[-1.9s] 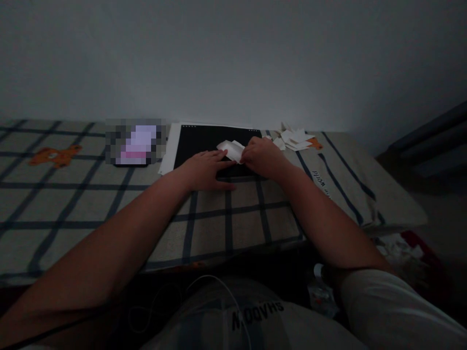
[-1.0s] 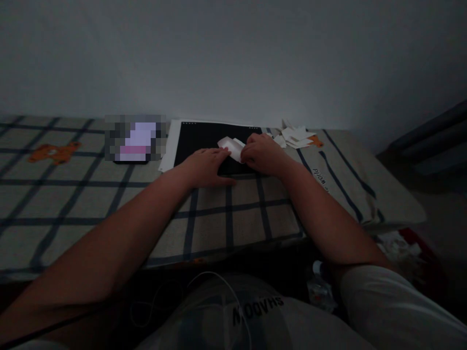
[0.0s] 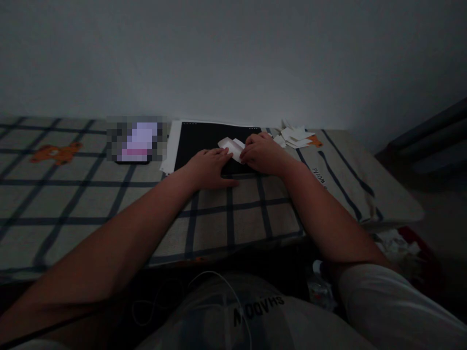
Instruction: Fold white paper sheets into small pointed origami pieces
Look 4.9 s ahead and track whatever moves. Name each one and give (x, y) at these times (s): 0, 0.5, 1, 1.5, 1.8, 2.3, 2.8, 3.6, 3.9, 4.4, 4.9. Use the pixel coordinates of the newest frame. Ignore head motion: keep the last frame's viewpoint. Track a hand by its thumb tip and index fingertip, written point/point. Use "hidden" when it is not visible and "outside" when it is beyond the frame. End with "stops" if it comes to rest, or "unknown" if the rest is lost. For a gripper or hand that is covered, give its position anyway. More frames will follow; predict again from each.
left hand: (238, 183)/(233, 153) (239, 183)/(233, 155) (240, 183)/(235, 154) (240, 183)/(236, 155) (240, 183)/(235, 156) (239, 183)/(234, 157) (238, 183)/(235, 156) (229, 172)/(230, 159) (229, 172)/(229, 158) (230, 171)/(229, 155) (227, 161)/(228, 155)
right hand: (247, 160)/(241, 163) (247, 158)/(243, 162) (247, 159)/(241, 164) (237, 166)/(236, 162) (235, 164)/(237, 158) (244, 140)/(239, 142) (238, 149)/(229, 143) (235, 157)/(225, 148) (234, 158)/(224, 151) (232, 155)/(225, 149) (233, 160)/(227, 152)

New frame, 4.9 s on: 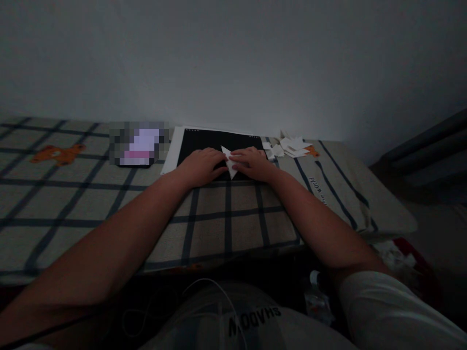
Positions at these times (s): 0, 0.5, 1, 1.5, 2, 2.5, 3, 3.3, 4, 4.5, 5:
left hand: (227, 168)/(228, 162) (228, 168)/(228, 162) (230, 170)/(228, 162) (230, 172)/(228, 162) (230, 172)/(228, 162) (229, 172)/(228, 162) (227, 174)/(229, 167) (225, 169)/(225, 169) (229, 170)/(228, 169) (228, 169)/(225, 171) (221, 165)/(225, 164)
right hand: (233, 167)/(227, 159) (229, 173)/(226, 159) (234, 169)/(227, 160) (236, 167)/(227, 160) (237, 166)/(227, 160) (238, 168)/(229, 162) (237, 170)/(230, 164) (233, 169)/(231, 165) (235, 168)/(231, 165) (237, 165)/(233, 162) (236, 167)/(230, 169)

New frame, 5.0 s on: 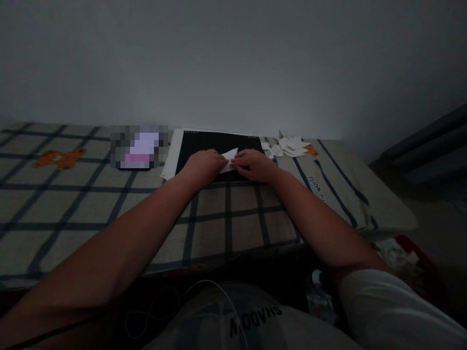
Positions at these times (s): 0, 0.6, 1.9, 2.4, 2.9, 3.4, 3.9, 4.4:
left hand: (221, 166)/(225, 165) (232, 176)/(231, 159) (232, 177)/(229, 162) (221, 164)/(215, 164) (224, 167)/(221, 160) (223, 162)/(225, 156) (223, 153)/(224, 153) (226, 157)/(224, 159)
right hand: (236, 168)/(230, 170) (235, 169)/(226, 170) (236, 165)/(229, 169) (238, 160)/(234, 162) (234, 165)/(232, 158) (237, 159)/(236, 159) stops

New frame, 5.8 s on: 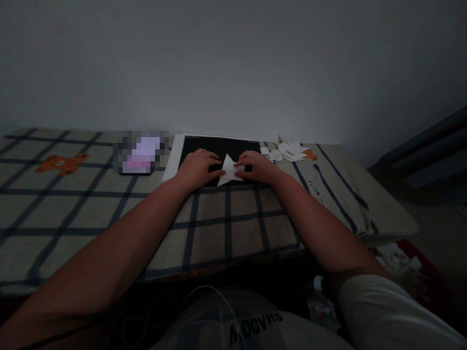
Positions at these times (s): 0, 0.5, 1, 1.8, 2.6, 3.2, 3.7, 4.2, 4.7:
left hand: (225, 172)/(223, 165) (226, 170)/(229, 163) (225, 161)/(229, 156) (223, 166)/(231, 157) (226, 171)/(234, 161) (228, 168)/(233, 161) (228, 170)/(233, 161) (228, 168)/(231, 161) (224, 162)/(226, 157)
right hand: (237, 174)/(233, 169) (238, 172)/(228, 163) (236, 167)/(227, 164) (235, 167)/(232, 170) (236, 159)/(235, 162) (237, 158)/(235, 162) (236, 159)/(235, 163) (235, 160)/(234, 163) (232, 163)/(236, 153)

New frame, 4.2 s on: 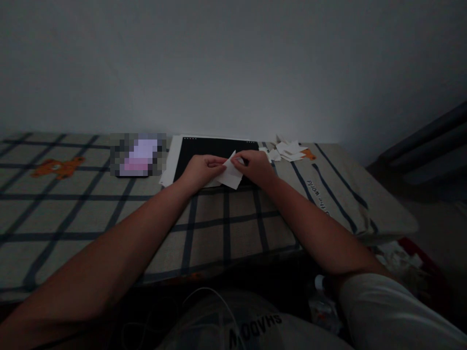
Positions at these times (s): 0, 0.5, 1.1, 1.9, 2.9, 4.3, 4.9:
folded white origami paper: (231, 172) (227, 169) (231, 170) (226, 160) stops
left hand: (226, 169)/(229, 162) (222, 163)/(224, 158) (226, 165)/(230, 160) (219, 158)/(216, 151) (221, 174)/(226, 169) (236, 195)/(235, 170) (236, 198)/(236, 172)
right hand: (233, 161)/(232, 164) (230, 164)/(233, 154) (236, 164)/(235, 149) (232, 157)/(235, 143) (239, 164)/(233, 155) (240, 160)/(237, 163) (238, 165)/(238, 168)

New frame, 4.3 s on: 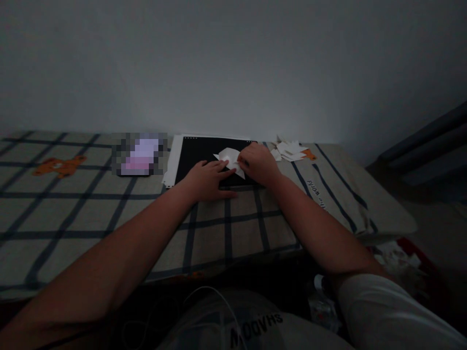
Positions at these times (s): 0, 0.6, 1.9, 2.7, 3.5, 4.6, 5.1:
right hand: (241, 160)/(238, 163) (239, 165)/(239, 168) (243, 172)/(240, 174) (243, 174)/(241, 176) (233, 168)/(233, 167) (234, 165)/(223, 156) (235, 164)/(224, 155)

